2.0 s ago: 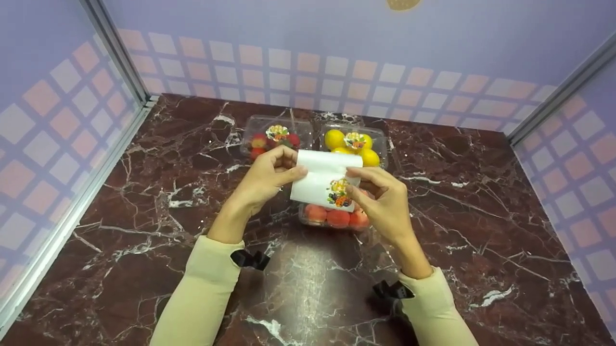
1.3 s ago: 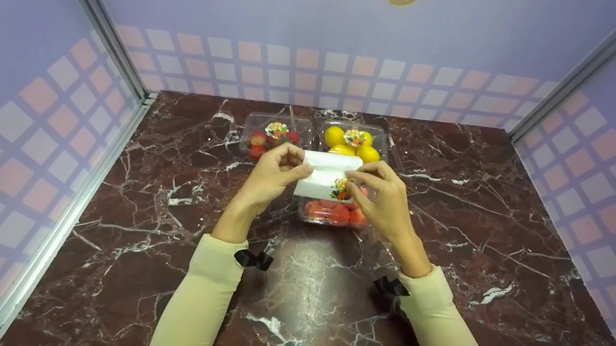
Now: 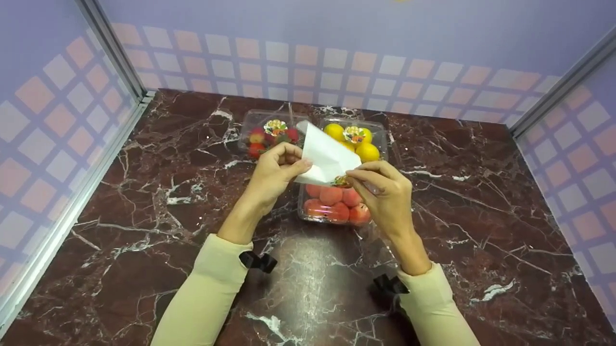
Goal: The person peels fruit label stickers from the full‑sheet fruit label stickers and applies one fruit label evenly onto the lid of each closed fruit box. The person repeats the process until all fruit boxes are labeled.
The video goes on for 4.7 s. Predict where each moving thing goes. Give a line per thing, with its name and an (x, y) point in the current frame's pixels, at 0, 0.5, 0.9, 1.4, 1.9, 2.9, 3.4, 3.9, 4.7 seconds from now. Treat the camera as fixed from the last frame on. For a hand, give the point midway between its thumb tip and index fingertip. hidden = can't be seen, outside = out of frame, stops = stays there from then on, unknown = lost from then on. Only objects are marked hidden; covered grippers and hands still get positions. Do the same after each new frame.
white sticker backing sheet: (325, 157) (327, 169) (327, 169) (329, 167) (329, 167) (327, 167) (328, 167) (329, 168) (322, 173)

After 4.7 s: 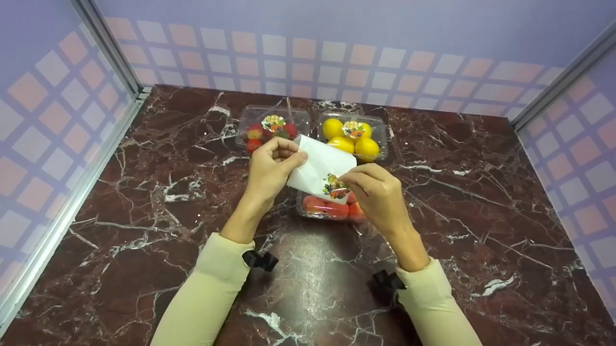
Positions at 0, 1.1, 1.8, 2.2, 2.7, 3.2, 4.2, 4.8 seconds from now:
white sticker backing sheet: (321, 169) (314, 163) (302, 171) (269, 169) (232, 173) (216, 182) (203, 164) (205, 158)
colorful fruit label sticker: (335, 186) (330, 183) (335, 187) (348, 189) (365, 190) stops
left hand: (299, 150) (295, 144) (284, 143) (252, 142) (212, 153) (196, 164) (178, 151) (181, 147)
right hand: (339, 175) (338, 180) (342, 179) (355, 179) (370, 179) stops

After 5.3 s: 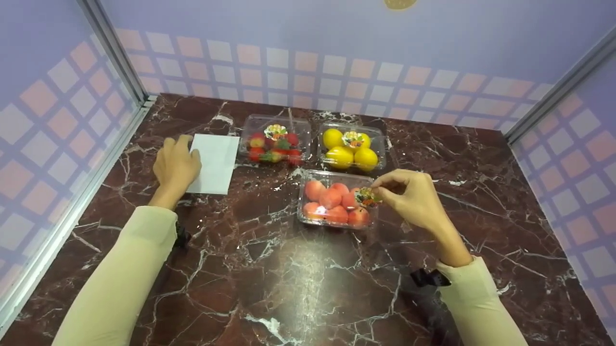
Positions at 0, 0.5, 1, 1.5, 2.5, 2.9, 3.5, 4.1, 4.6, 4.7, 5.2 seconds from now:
colorful fruit label sticker: (365, 197) (360, 192) (351, 189) (344, 191) (338, 194) stops
left hand: (191, 140) (249, 140) (310, 166) (334, 175) (333, 178) (332, 178) (331, 181) (330, 183) (331, 183) (331, 182) (328, 166)
right hand: (370, 184) (362, 180) (353, 177) (346, 177) (341, 180) (340, 180) (338, 181) (338, 183) (341, 178) (342, 175) (346, 168)

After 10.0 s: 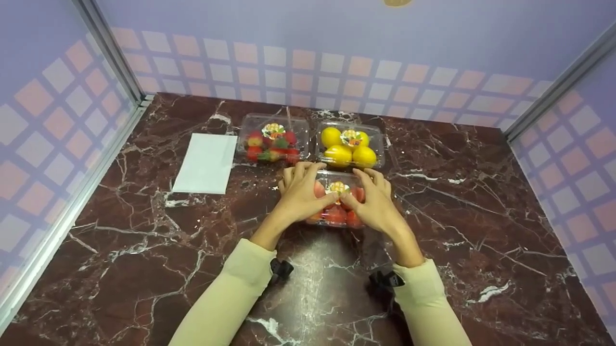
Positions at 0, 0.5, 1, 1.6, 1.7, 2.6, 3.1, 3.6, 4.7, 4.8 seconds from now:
colorful fruit label sticker: (338, 192) (338, 192) (338, 192) (338, 192) (338, 192) (340, 194) (351, 196) (373, 198) (433, 191) (434, 188)
clear plastic box of peaches: (336, 200) (336, 200) (336, 200) (336, 200) (336, 200) (337, 201) (347, 203) (369, 204) (427, 198) (429, 195)
left hand: (328, 176) (326, 177) (318, 174) (302, 170) (301, 173) (305, 179) (314, 182) (336, 185) (395, 181) (398, 180)
right hand: (345, 178) (345, 180) (352, 179) (370, 181) (370, 183) (369, 186) (378, 188) (400, 191) (457, 189) (459, 186)

